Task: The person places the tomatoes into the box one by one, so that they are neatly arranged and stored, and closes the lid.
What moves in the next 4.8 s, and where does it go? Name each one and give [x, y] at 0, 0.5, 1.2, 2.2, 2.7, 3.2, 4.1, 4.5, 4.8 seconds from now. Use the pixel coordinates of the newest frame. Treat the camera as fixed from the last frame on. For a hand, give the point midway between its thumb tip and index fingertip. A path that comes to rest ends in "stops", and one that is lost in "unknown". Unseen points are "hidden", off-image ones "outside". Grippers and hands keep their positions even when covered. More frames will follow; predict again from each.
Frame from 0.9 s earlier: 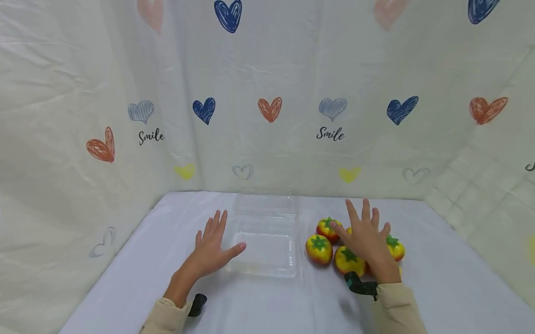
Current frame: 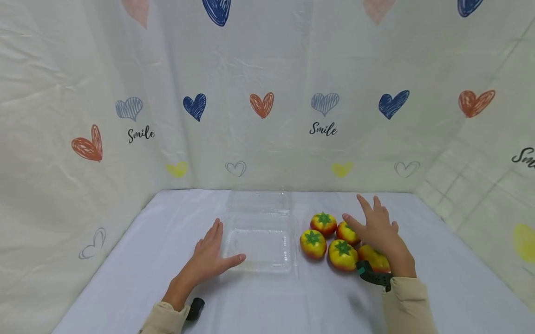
red-yellow tomato: [381, 241] [381, 241] [375, 235] [381, 227] [371, 212] [357, 206] [325, 203] [302, 206] [290, 208]
right hand: [359, 208] [379, 215] [377, 230] [393, 222] [384, 206] [368, 199] [335, 199] [309, 200] [295, 204]

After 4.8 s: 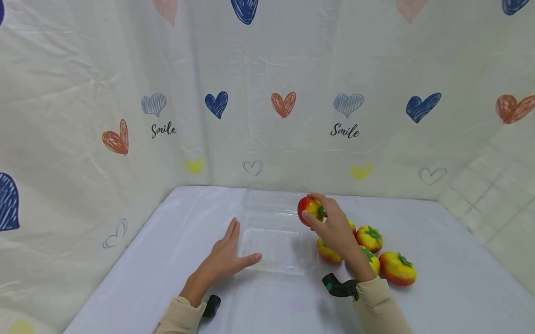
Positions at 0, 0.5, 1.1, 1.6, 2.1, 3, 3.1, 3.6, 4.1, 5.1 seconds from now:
red-yellow tomato: [311, 211] [285, 212] [262, 219] [255, 225] stops
right hand: [314, 206] [287, 210] [266, 216] [260, 225] [258, 226] [259, 225] [259, 225] [265, 218] [285, 219] [370, 232]

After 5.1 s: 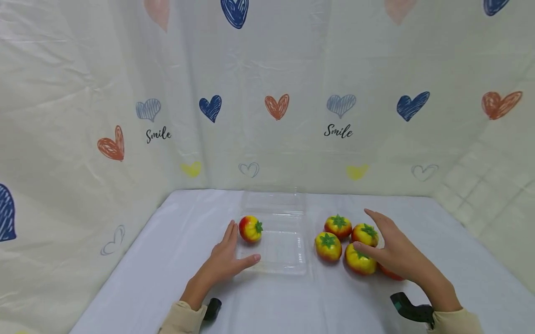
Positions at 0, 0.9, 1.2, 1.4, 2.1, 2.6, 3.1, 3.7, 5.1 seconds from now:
red-yellow tomato: [393, 269] [391, 262] [391, 261] [391, 261] [404, 250] [395, 239] [365, 231] [329, 229] [258, 236]
right hand: [366, 229] [390, 254] [390, 259] [390, 260] [406, 250] [396, 237] [365, 231] [328, 227] [260, 231]

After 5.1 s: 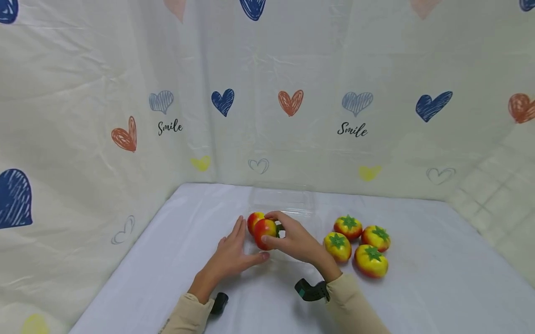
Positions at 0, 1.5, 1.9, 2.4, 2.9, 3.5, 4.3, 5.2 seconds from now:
red-yellow tomato: [267, 234] [255, 243] stops
right hand: [269, 229] [261, 240] [261, 242] [263, 239] [271, 229] [312, 210] [371, 213] [383, 232]

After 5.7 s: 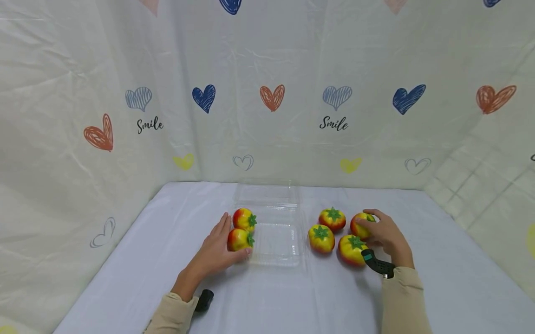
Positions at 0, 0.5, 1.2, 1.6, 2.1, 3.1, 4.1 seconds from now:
red-yellow tomato: [364, 225] [366, 212] [330, 197] [301, 199] [275, 208] [266, 220] [266, 221]
right hand: [369, 216] [367, 203] [334, 191] [304, 195] [279, 205] [269, 218] [272, 220]

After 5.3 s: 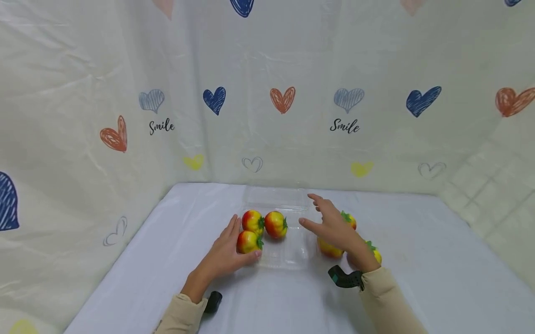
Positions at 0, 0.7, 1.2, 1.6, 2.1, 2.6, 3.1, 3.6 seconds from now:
red-yellow tomato: [370, 255] [370, 255] [364, 254] [372, 253] [369, 228] [332, 221] [301, 224] [281, 236]
right hand: [310, 208] [359, 234] [363, 252] [371, 252] [372, 230] [335, 221] [305, 223] [284, 233]

